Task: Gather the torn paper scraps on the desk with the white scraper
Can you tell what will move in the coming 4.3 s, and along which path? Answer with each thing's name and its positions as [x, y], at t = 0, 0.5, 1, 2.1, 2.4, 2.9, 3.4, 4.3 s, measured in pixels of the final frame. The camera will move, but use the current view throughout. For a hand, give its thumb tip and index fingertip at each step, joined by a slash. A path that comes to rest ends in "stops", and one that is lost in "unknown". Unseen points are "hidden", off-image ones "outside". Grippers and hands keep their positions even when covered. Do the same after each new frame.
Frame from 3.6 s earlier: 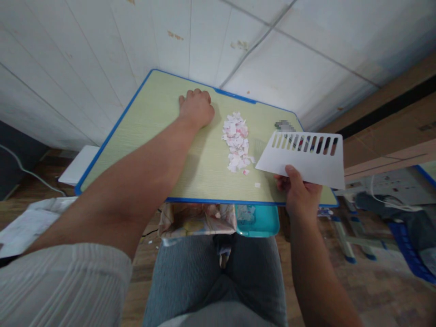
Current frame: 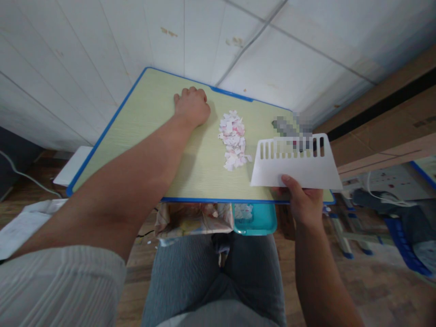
white slotted plastic scraper: [295, 163] [301, 161] [299, 160] [295, 160] [297, 160] [289, 166] [288, 169] [289, 158]
left hand: [222, 114]/[213, 99] [223, 108]/[208, 102] [219, 104]/[208, 99] [239, 179]/[247, 149] [238, 173]/[244, 147] [199, 130]/[198, 117] [194, 127]/[192, 117] [194, 120]/[189, 113]
right hand: [279, 176]/[286, 178] [288, 172]/[293, 171] [286, 170]/[289, 174] [280, 166]/[277, 183] [283, 168]/[281, 183] [279, 175]/[280, 183] [281, 176]/[285, 183] [273, 167]/[274, 179]

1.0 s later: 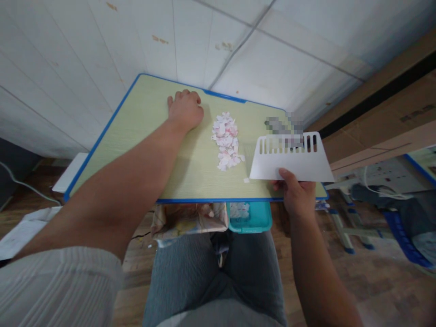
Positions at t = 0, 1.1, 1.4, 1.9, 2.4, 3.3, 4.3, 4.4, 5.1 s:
white slotted plastic scraper: [290, 158] [286, 158] [288, 158] [281, 164] [280, 167] [280, 157] [266, 157] [268, 155] [272, 157]
left hand: [212, 107]/[201, 102] [234, 179]/[240, 149] [232, 173]/[237, 148] [192, 133]/[191, 120] [188, 130]/[186, 121] [188, 123]/[183, 117] [183, 130]/[183, 122] stops
right hand: [278, 168]/[281, 172] [272, 165]/[270, 182] [275, 167]/[273, 181] [271, 173]/[273, 181] [272, 174]/[278, 181] [265, 166]/[267, 177] [255, 166]/[258, 180] [256, 166]/[259, 178] [260, 168]/[264, 176]

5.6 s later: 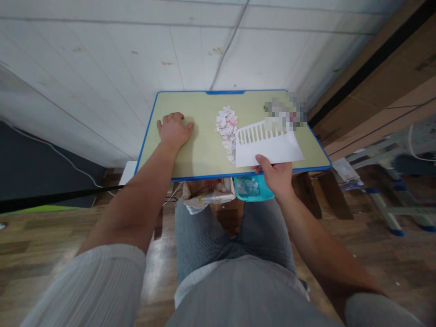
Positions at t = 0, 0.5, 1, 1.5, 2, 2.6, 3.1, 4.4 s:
white slotted plastic scraper: [266, 145] [263, 150] [258, 150] [269, 145] [264, 149] [262, 149] [272, 141] [273, 142]
right hand: [255, 154]/[259, 162] [250, 159]/[255, 166] [243, 161]/[249, 167] [254, 155]/[261, 161] [249, 159]/[257, 164] [248, 159]/[254, 164] [256, 151]/[262, 156] [257, 150]/[262, 159]

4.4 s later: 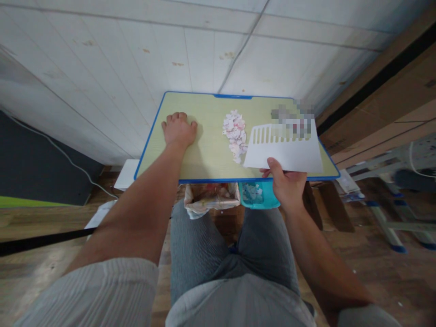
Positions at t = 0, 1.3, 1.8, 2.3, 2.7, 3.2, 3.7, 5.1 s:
white slotted plastic scraper: [283, 147] [254, 151] [252, 150] [296, 150] [287, 147] [284, 148] [288, 151] [297, 153]
right hand: [266, 155]/[270, 164] [240, 161]/[247, 170] [241, 162]/[245, 170] [281, 157]/[286, 162] [271, 156]/[273, 162] [268, 156]/[274, 163] [272, 161]/[276, 168] [286, 162]/[291, 165]

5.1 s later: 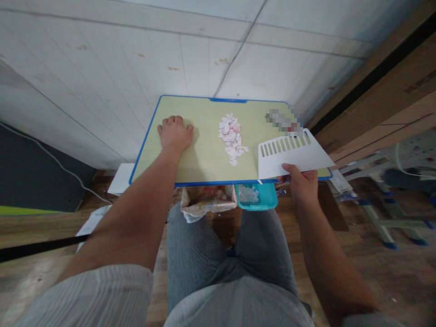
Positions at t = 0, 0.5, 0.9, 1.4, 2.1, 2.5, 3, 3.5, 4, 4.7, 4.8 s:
white slotted plastic scraper: [292, 155] [277, 144] [275, 147] [275, 148] [269, 154] [273, 155] [267, 156] [263, 160] [278, 144] [273, 139] [270, 141]
left hand: [191, 124]/[183, 118] [190, 124]/[183, 119] [189, 125]/[184, 121] [190, 124]/[184, 119] [189, 125]/[183, 119] [189, 125]/[183, 120] [189, 126]/[183, 121] [188, 127]/[183, 122] [188, 127]/[182, 121] [197, 117]/[193, 106] [197, 116]/[193, 106]
right hand: [281, 164]/[286, 167] [265, 153]/[267, 161] [263, 155]/[266, 163] [262, 156]/[266, 161] [255, 161]/[258, 170] [260, 163]/[260, 175] [254, 164]/[257, 174] [251, 168]/[253, 176] [264, 152]/[266, 161] [263, 149]/[266, 157] [258, 151]/[262, 160]

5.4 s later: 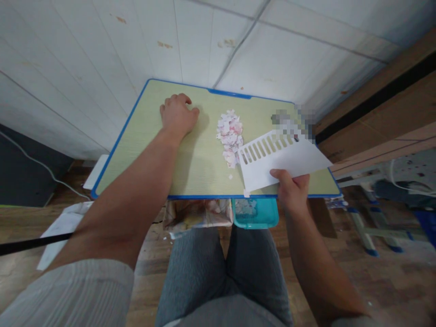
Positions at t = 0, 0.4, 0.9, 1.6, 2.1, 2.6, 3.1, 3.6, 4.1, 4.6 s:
white slotted plastic scraper: [281, 160] [278, 161] [287, 148] [281, 157] [284, 162] [335, 162] [314, 161] [286, 144] [293, 150] [287, 151]
left hand: [203, 100]/[190, 104] [203, 98]/[192, 111] [196, 107]/[191, 105] [196, 108]/[192, 105] [193, 110]/[191, 104] [194, 109]/[192, 103] [193, 115]/[193, 111] [193, 118]/[193, 114] stops
right hand: [272, 169]/[278, 165] [274, 171]/[277, 166] [273, 161]/[275, 170] [267, 168]/[271, 179] [273, 172]/[279, 178] [327, 168]/[333, 167] [304, 167]/[303, 175] [273, 149]/[268, 160] [277, 156]/[272, 169] [267, 152]/[262, 171]

